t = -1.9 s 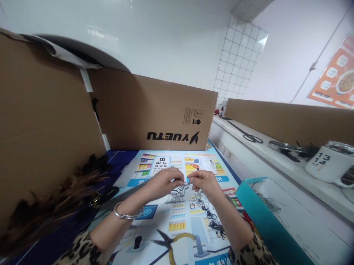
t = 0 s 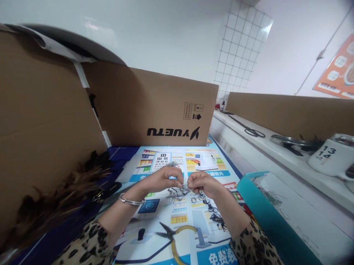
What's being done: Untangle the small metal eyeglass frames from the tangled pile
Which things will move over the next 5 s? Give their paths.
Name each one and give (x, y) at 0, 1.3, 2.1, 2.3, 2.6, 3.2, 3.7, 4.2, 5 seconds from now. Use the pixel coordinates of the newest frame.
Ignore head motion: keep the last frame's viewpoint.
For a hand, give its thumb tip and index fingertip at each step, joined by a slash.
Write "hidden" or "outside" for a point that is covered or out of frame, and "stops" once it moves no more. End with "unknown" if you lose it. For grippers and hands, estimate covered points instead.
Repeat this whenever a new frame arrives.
tangled bunch of small metal eyeglass frames: (179, 192) (179, 198) (171, 196) (168, 205) (171, 208) (171, 205) (170, 206) (170, 212) (170, 209)
left hand: (183, 186)/(182, 187) (183, 191)/(182, 190) (169, 190)/(169, 193) (166, 198)/(167, 200) (167, 206)/(170, 205) (167, 213)/(172, 213) (167, 213)/(168, 218) (167, 205)/(168, 207) (167, 213)/(171, 214)
right hand: (190, 185)/(191, 186) (193, 178)/(191, 181) (186, 190)/(187, 194) (182, 196)/(183, 202) (179, 203)/(179, 209) (180, 205)/(179, 211) (181, 201)/(179, 206) (179, 201)/(180, 207) (177, 205)/(176, 208)

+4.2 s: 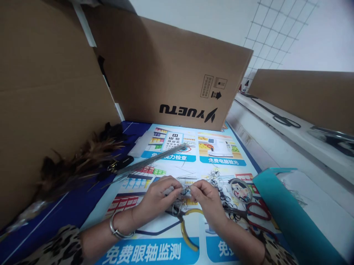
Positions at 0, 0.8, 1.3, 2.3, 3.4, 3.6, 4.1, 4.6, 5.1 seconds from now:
tangled bunch of small metal eyeglass frames: (183, 197) (183, 194) (182, 201) (176, 194) (171, 200) (170, 199) (172, 200) (173, 198) (174, 193)
left hand: (179, 188)/(180, 191) (179, 198)/(184, 199) (181, 200)/(183, 204) (171, 202)/(176, 202) (166, 218)/(172, 222) (166, 221)/(171, 226) (169, 220)/(172, 225) (167, 216)/(173, 220) (168, 210)/(173, 206)
right hand: (194, 187)/(193, 194) (190, 191)/(189, 193) (190, 191)/(189, 195) (189, 194)/(185, 195) (177, 221)/(170, 220) (177, 223)/(170, 223) (177, 226)/(172, 227) (179, 220)/(173, 223) (205, 184)/(196, 180)

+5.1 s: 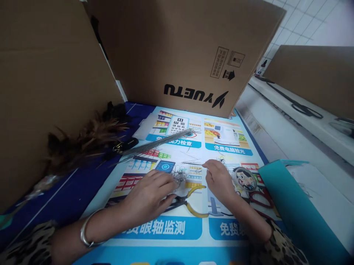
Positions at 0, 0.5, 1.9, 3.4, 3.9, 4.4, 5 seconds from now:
tangled bunch of small metal eyeglass frames: (180, 177) (180, 173) (213, 142) (228, 118) (226, 121) stops
left hand: (174, 193)/(179, 189) (169, 188)/(171, 191) unknown
right hand: (211, 171)/(202, 166) (200, 179)/(193, 177) (240, 143)/(239, 144) (252, 120)/(252, 119) (249, 123)/(246, 117) (249, 126)/(239, 121) (254, 124)/(237, 129)

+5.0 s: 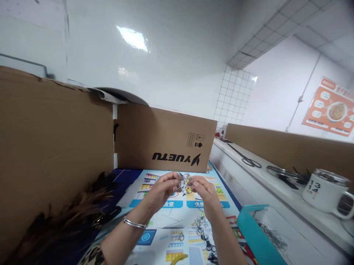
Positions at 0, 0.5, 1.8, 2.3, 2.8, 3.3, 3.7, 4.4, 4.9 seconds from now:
left hand: (180, 181)/(181, 180) (181, 181)/(182, 183) (179, 184)/(180, 182) (184, 185)/(188, 181) (184, 186)/(182, 180) (185, 187)/(181, 178) (184, 186)/(185, 179) (183, 183)/(183, 184) (180, 180)/(177, 185)
right hand: (195, 182)/(190, 186) (193, 182)/(193, 186) (202, 177)/(202, 184) (202, 176)/(201, 182) (202, 176)/(200, 181) (202, 176)/(200, 182) (201, 177)/(200, 182) (201, 178)/(200, 182) (198, 181)/(196, 183)

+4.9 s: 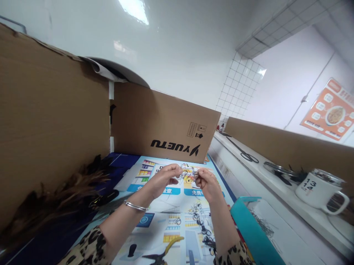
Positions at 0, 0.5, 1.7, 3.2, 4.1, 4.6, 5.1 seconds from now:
tangled bunch of small metal eyeglass frames: (189, 174) (190, 173) (188, 174) (185, 170) (186, 169) (184, 167) (188, 169)
right hand: (200, 172)/(199, 173) (203, 174)/(202, 178) (199, 176)/(198, 174) (196, 175)/(198, 170) (197, 175)/(197, 177) (195, 176)/(194, 180) (198, 173)/(198, 177)

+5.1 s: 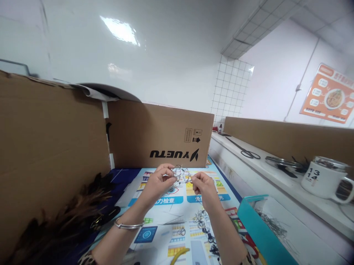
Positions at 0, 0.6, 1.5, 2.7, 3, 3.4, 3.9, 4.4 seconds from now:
left hand: (175, 178)/(174, 180) (178, 181)/(176, 183) (181, 184)/(178, 186) (177, 182)/(173, 183) (177, 182)/(174, 183) (178, 183)/(175, 184) (177, 182)/(173, 183) (176, 181)/(172, 183)
right hand: (193, 178)/(194, 181) (191, 178)/(197, 182) (193, 178)/(191, 176) (185, 182)/(188, 174) (186, 182)/(189, 175) (190, 179)/(190, 177) (196, 175)/(195, 178) (197, 178)/(196, 180)

